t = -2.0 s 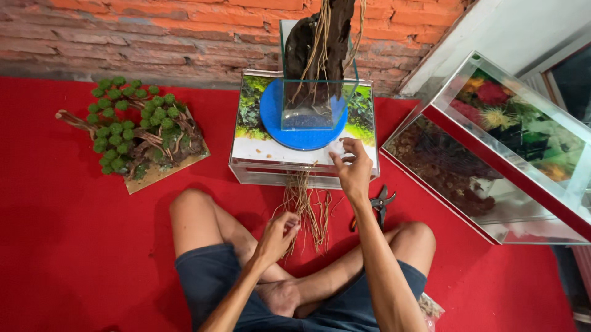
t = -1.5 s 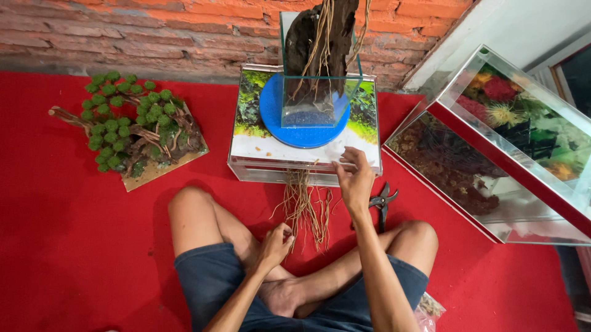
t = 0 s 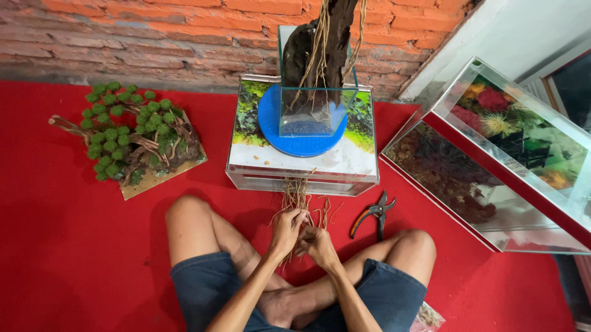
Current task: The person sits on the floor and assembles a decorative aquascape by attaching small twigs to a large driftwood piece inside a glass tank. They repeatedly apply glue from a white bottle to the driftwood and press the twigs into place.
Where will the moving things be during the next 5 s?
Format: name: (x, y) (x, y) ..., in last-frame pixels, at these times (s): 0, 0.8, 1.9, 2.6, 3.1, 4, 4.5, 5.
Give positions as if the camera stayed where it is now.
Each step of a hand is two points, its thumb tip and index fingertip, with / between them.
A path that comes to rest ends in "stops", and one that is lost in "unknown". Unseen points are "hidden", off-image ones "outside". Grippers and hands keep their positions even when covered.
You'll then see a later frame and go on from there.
thin curved brown twig: (305, 227) (305, 217) (334, 122) (334, 69) (349, 24) (354, 8) outside outside
left hand: (303, 212)/(311, 215) (302, 216)/(306, 219) (315, 174)/(313, 154) (319, 141)/(323, 144) (328, 97)/(327, 95) (338, 71)/(335, 67) (329, 62)/(329, 61) (309, 41)/(299, 30)
right hand: (297, 246)/(294, 244) (308, 218)/(305, 213) (357, 45)/(363, 53) outside outside outside (338, 26)/(336, 35) (331, 46)/(330, 56)

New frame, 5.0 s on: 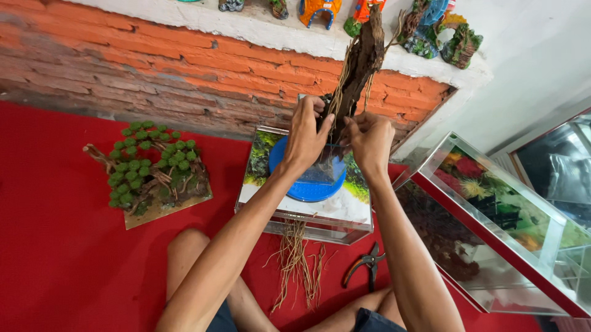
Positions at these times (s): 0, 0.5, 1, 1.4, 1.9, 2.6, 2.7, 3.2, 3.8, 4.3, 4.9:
white glue bottle: (338, 205) (338, 205) (338, 205) (338, 205) (338, 205) (336, 201) (340, 197) (366, 128) (365, 120) (371, 113) (373, 109)
left hand: (329, 113)/(322, 106) (332, 116)/(327, 105) (325, 117)/(322, 106) (324, 117)/(321, 106) (325, 117)/(322, 108) (343, 131)/(338, 129) (344, 132)/(338, 130) (344, 126)/(338, 129) stops
right hand: (345, 119)/(343, 126) (342, 120)/(339, 130) (344, 123)/(341, 132) (343, 122)/(341, 132) (384, 163)/(368, 175) (332, 209)/(337, 202) (334, 204)/(341, 198) (360, 131)/(369, 129) (359, 123)/(368, 123) (363, 115)/(373, 116) (364, 112)/(372, 112)

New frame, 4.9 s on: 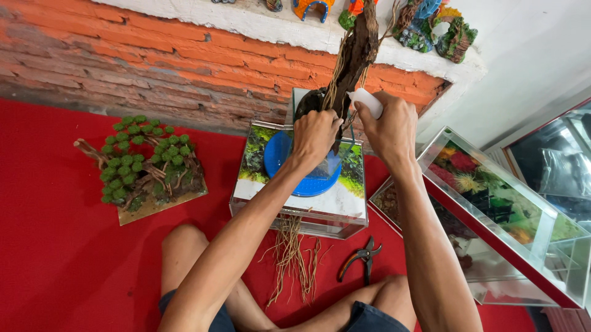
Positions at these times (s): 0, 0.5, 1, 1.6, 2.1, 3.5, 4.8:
white glue bottle: (367, 102) (367, 126) (364, 144) (361, 150) (361, 151) (361, 151) (359, 120)
right hand: (358, 106)/(366, 106) (363, 124)/(367, 123) (360, 141)/(363, 140) (356, 147)/(359, 146) (357, 149)/(359, 146) (355, 148)/(359, 146) (353, 118)/(357, 120)

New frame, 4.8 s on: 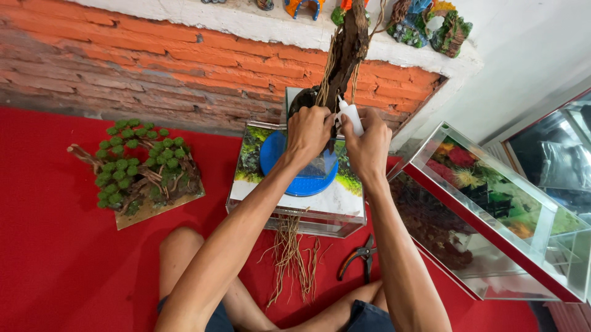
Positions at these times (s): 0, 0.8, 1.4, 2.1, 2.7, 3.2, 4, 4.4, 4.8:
white glue bottle: (351, 118) (355, 109) (352, 125) (353, 139) (353, 139) (352, 141) (336, 188) (332, 199) (331, 201)
thin curved brown twig: (353, 71) (352, 70) (351, 71) (353, 71) (353, 71) (352, 73) (335, 123) stops
left hand: (333, 116)/(330, 122) (332, 114)/(329, 118) (334, 116)/(328, 127) (333, 114)/(326, 129) (334, 114)/(327, 129) (334, 113)/(327, 127) (316, 192)/(315, 191) (281, 244)/(282, 240) (281, 257)/(276, 250)
right hand: (346, 115)/(350, 118) (347, 107)/(354, 104) (350, 124)/(359, 122) (347, 137)/(358, 134) (346, 137)/(358, 133) (346, 139)/(357, 136) (332, 192)/(342, 185) (330, 204)/(340, 198) (328, 209)/(338, 199)

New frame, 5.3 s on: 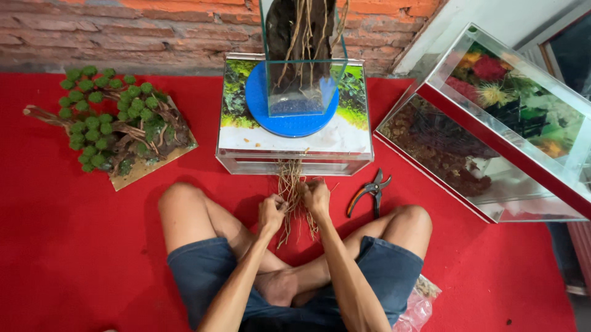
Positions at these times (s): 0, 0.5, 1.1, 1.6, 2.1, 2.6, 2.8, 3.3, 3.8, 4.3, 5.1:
long thin tan twig: hidden hidden hidden hidden (300, 234) (308, 245) (303, 247) (297, 235) (291, 219) (293, 166) (300, 137)
left hand: (286, 202)/(284, 202) (291, 197)/(288, 194) (291, 203)/(294, 190) (288, 200)/(286, 187) (303, 185)/(305, 182) (285, 190)/(292, 194) (279, 189)/(288, 193) (284, 187)/(290, 187) (285, 186)/(292, 186) (296, 137)/(305, 137) (309, 104)/(315, 106)
right hand: (299, 184)/(301, 185) (305, 186)/(306, 189) (300, 194)/(301, 193) (314, 200)/(310, 198) (301, 217)/(295, 216) (306, 237)/(299, 240) (300, 237)/(295, 239) (293, 232)/(292, 232) (291, 225)/(288, 224) (294, 205)/(291, 207) (322, 129)/(319, 134)

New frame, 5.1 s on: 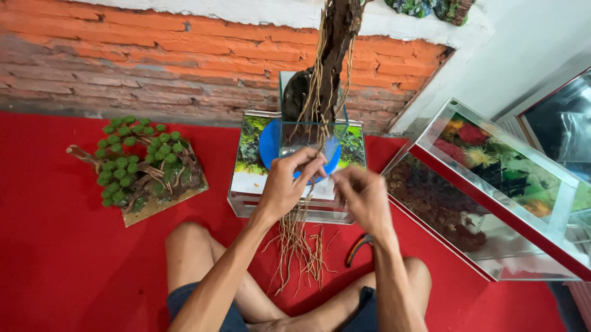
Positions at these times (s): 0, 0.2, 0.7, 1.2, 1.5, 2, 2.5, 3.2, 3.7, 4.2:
long thin tan twig: (312, 184) (315, 166) (324, 103) (319, 37) (319, 31) (322, 9) (319, 31) (320, 50) (340, 47) (339, 37)
left hand: (321, 158)/(326, 161) (328, 139)/(331, 146) (335, 104)/(338, 98) (330, 23)/(333, 16) outside outside outside (329, 26)/(332, 30) (349, 31)/(347, 28) (326, 84)/(327, 85)
right hand: (330, 179)/(327, 183) (340, 139)/(339, 127) (323, 47)/(336, 70) outside outside unknown

